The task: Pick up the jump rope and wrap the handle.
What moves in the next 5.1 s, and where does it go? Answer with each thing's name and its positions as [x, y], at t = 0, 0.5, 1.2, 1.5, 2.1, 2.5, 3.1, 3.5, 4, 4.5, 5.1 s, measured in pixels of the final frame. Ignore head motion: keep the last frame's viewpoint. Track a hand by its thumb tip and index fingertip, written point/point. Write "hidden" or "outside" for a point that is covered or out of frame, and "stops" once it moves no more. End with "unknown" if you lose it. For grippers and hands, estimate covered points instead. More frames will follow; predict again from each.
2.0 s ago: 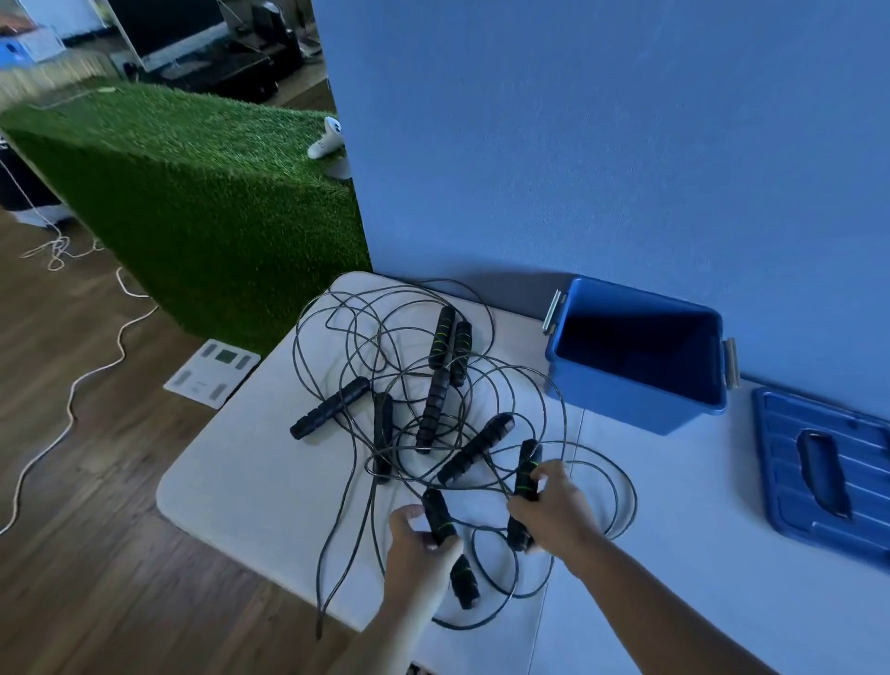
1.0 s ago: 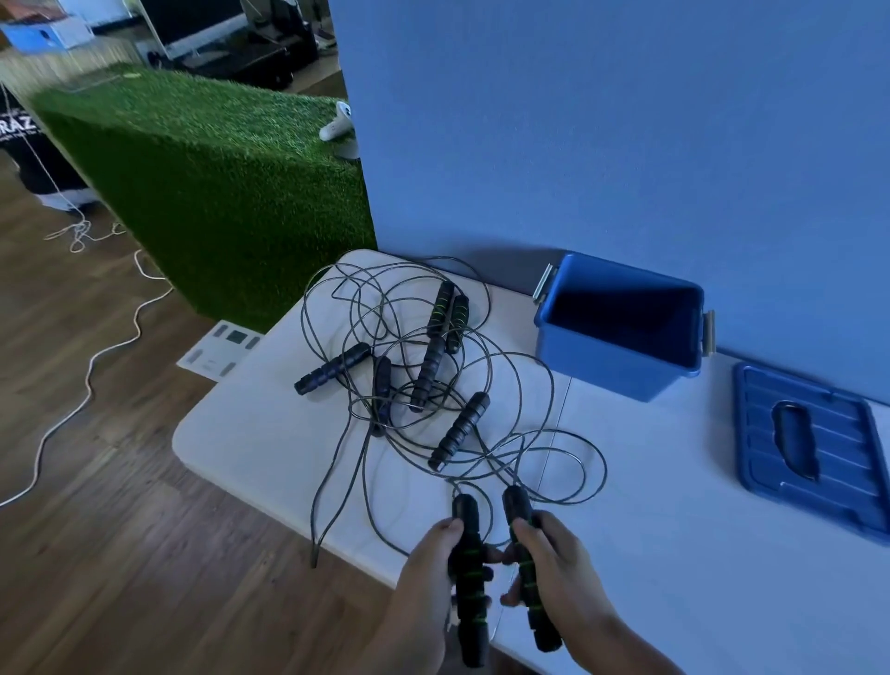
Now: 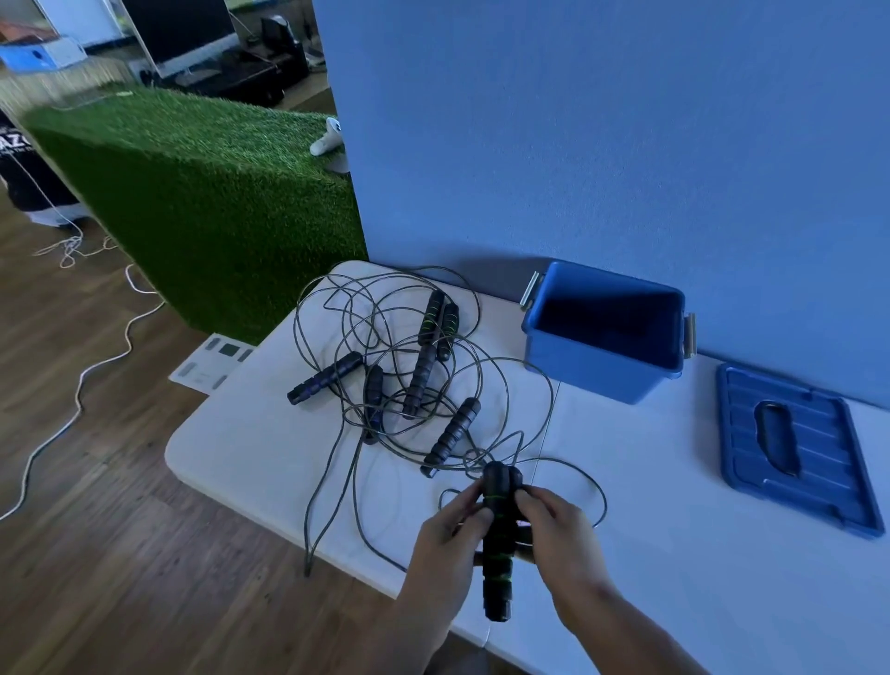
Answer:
jump rope with black and green handles: [501, 536] [539, 499] [676, 396] [748, 330] outside outside outside outside outside outside outside
left hand: [488, 517]/[500, 494] [531, 504]/[531, 471] [600, 453]/[617, 459] [666, 332]/[669, 281] [850, 260]/[808, 295] outside outside outside outside outside outside/[866, 335]
right hand: [522, 497]/[499, 502] [544, 423]/[517, 454] [621, 396]/[663, 415] [706, 350]/[758, 326] outside outside outside outside outside outside outside

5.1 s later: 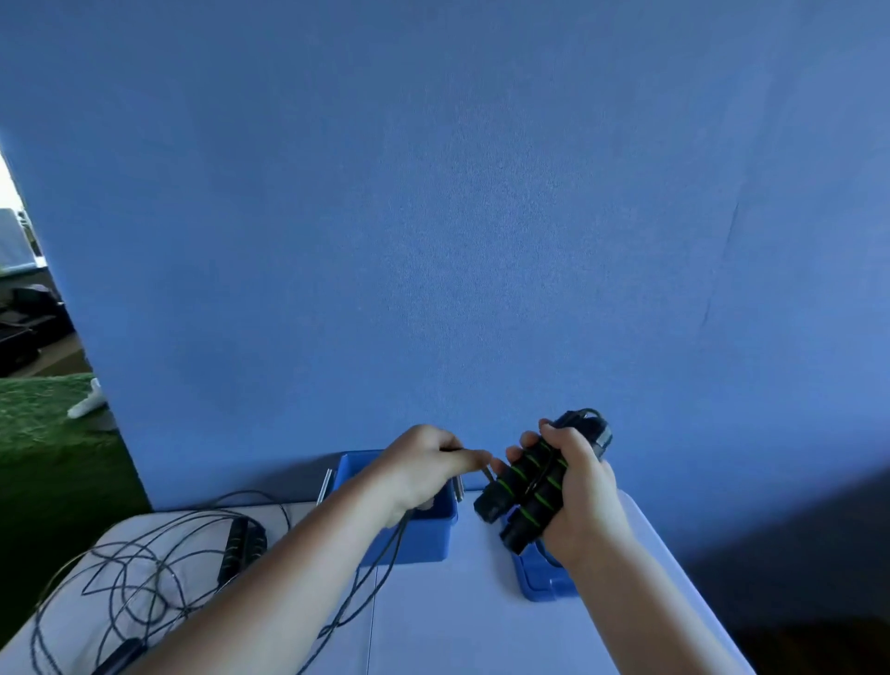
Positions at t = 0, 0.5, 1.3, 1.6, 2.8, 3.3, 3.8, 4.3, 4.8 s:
jump rope with black and green handles: [538, 482] [541, 484] [531, 451] [528, 449] [509, 500] [511, 486] [534, 455] [535, 434] [533, 432]
left hand: [491, 454]/[462, 472] [481, 444]/[480, 472] [501, 485]/[504, 475] [491, 493]/[496, 510] [488, 477]/[466, 481] [497, 456]/[457, 454] [495, 449]/[497, 467] [509, 460]/[492, 462] [506, 473]/[502, 451]
right hand: [534, 427]/[534, 429] [544, 442]/[546, 448] [542, 417]/[535, 430] [540, 409]/[534, 421] [512, 454]/[509, 459] [510, 446]/[509, 454] [531, 429]/[531, 439] [549, 404]/[537, 411] [546, 404]/[536, 411]

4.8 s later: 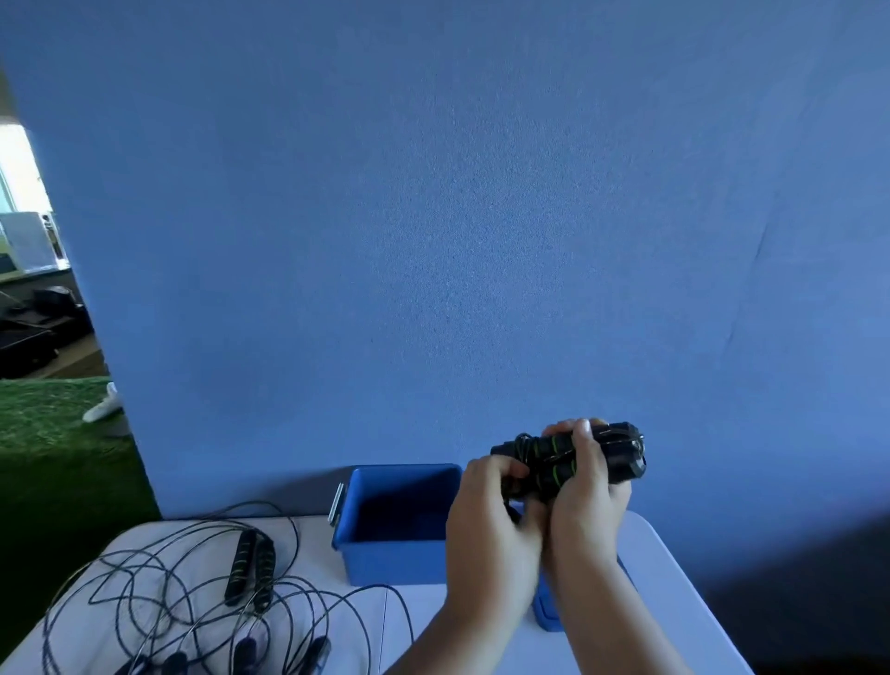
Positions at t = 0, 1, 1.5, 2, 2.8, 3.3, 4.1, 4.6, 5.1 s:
jump rope with black and green handles: [563, 459] [553, 453] [547, 461] [535, 504] [534, 494] [543, 472] [544, 462] [534, 458] [500, 436]
left hand: [534, 501]/[531, 478] [534, 508]/[490, 522] [523, 517]/[513, 533] [488, 482]/[485, 504] [490, 455]/[487, 475] [517, 474]/[512, 493] [538, 471]/[474, 428] [527, 476]/[516, 442] [499, 441]/[487, 418]
right hand: [577, 429]/[565, 436] [584, 409]/[544, 411] [583, 413]/[562, 421] [550, 448]/[511, 450] [535, 455]/[521, 459] [541, 440]/[541, 450] [579, 428]/[556, 430] unknown

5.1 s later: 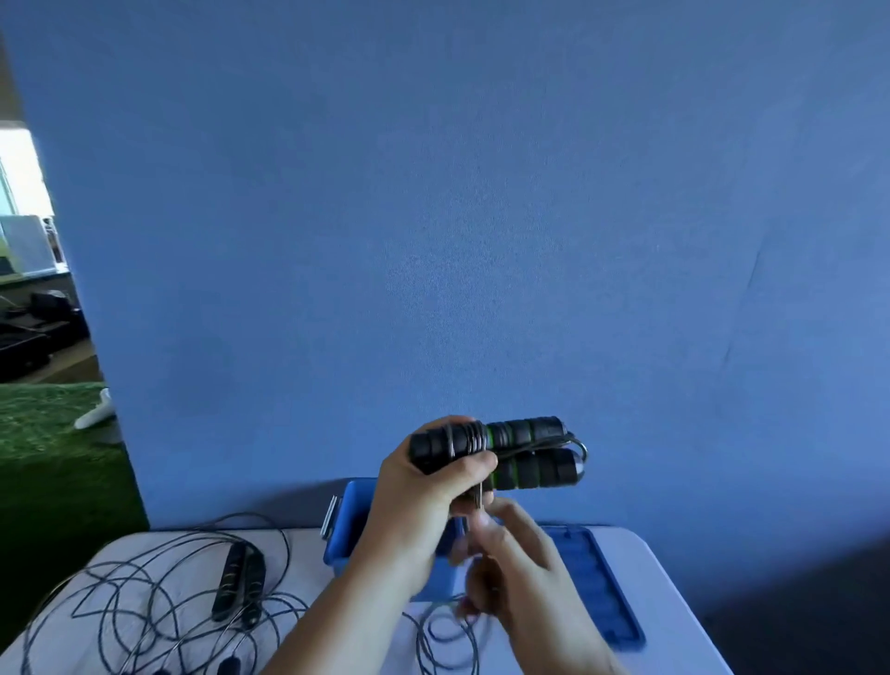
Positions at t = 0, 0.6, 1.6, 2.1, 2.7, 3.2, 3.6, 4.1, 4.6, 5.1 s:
jump rope with black and green handles: [496, 454] [501, 470] [463, 502] [461, 475] [489, 485] [482, 510] [457, 483] [456, 466] [452, 459] [472, 457]
left hand: [495, 458]/[483, 435] [493, 472]/[483, 446] [463, 498]/[453, 480] [448, 461]/[442, 459] [473, 472]/[472, 466] [470, 502]/[472, 493] [452, 472]/[448, 470] [444, 454]/[438, 455] [441, 445]/[438, 449] [461, 448]/[469, 451]
right hand: [480, 512]/[459, 528] [497, 512]/[513, 561] [483, 452]/[487, 486] [475, 512]/[472, 555] [511, 530]/[530, 550] [489, 472]/[527, 451] [473, 429]/[493, 460] [476, 499]/[473, 543] [485, 510]/[490, 554] [520, 479]/[541, 500]

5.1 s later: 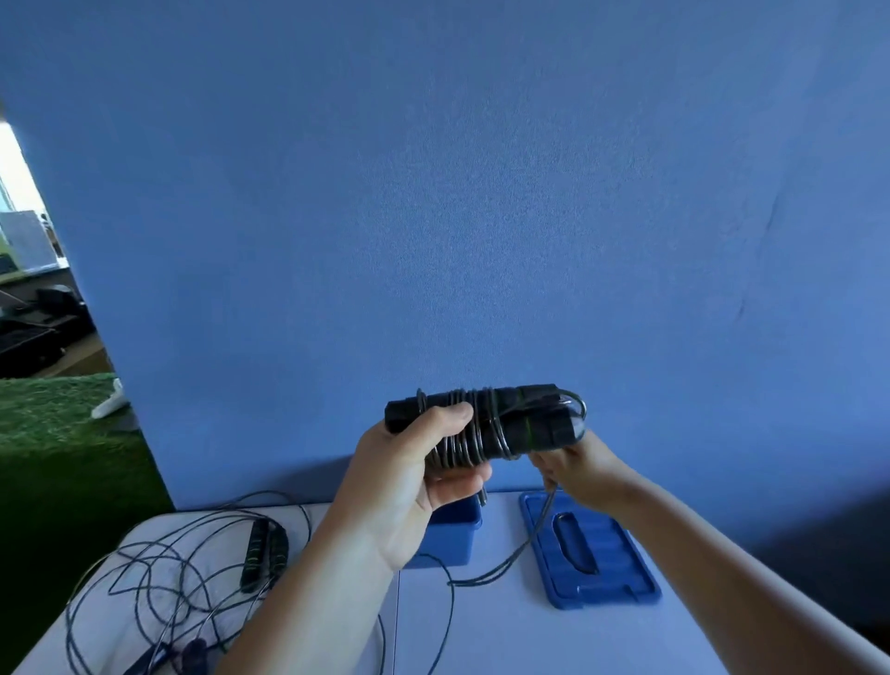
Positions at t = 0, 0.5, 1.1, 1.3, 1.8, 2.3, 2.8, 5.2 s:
jump rope with black and green handles: [483, 425] [476, 456] [475, 473] [457, 459] [466, 432] [500, 444] [522, 452] [255, 493]
left hand: [471, 415]/[479, 418] [463, 442]/[473, 450] [469, 463]/[467, 455] [450, 450]/[442, 459] [452, 428]/[454, 428] [499, 445]/[493, 439] [535, 488]/[513, 388] [263, 486]/[246, 445]
right hand: [532, 444]/[554, 464] [515, 407]/[557, 413] [484, 412]/[527, 425] [485, 426]/[493, 464] [504, 448]/[499, 490] [533, 449]/[558, 476] [511, 455]/[509, 474] [411, 494]/[426, 508]

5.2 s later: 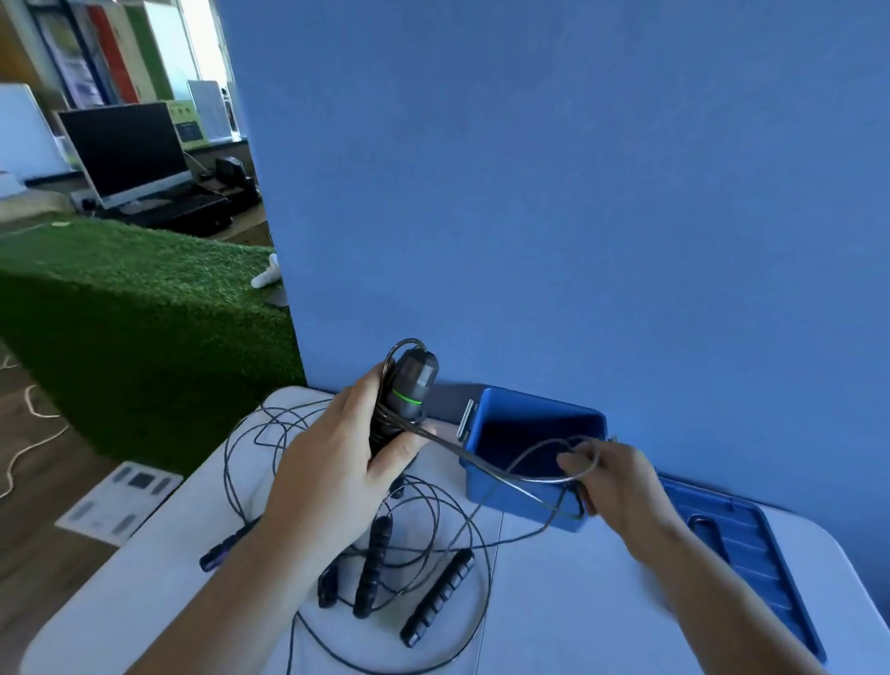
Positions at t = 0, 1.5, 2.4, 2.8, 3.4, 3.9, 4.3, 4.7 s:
jump rope with black and green handles: [400, 415] [423, 394] [458, 420] [516, 439] [537, 453] [502, 471] [496, 449] [496, 449]
left hand: [416, 416]/[403, 363] [457, 407]/[422, 357] [484, 433]/[454, 383] [532, 466]/[529, 426] [553, 433]/[556, 461] [516, 447]/[517, 480] [495, 417]/[528, 430] [506, 422]/[515, 437]
right hand: [559, 460]/[575, 483] [649, 454]/[657, 444] [612, 438]/[591, 470] [600, 463]/[569, 482] [569, 456]/[582, 497] [666, 373]/[667, 397] [680, 417]/[687, 485] [602, 467]/[592, 501]

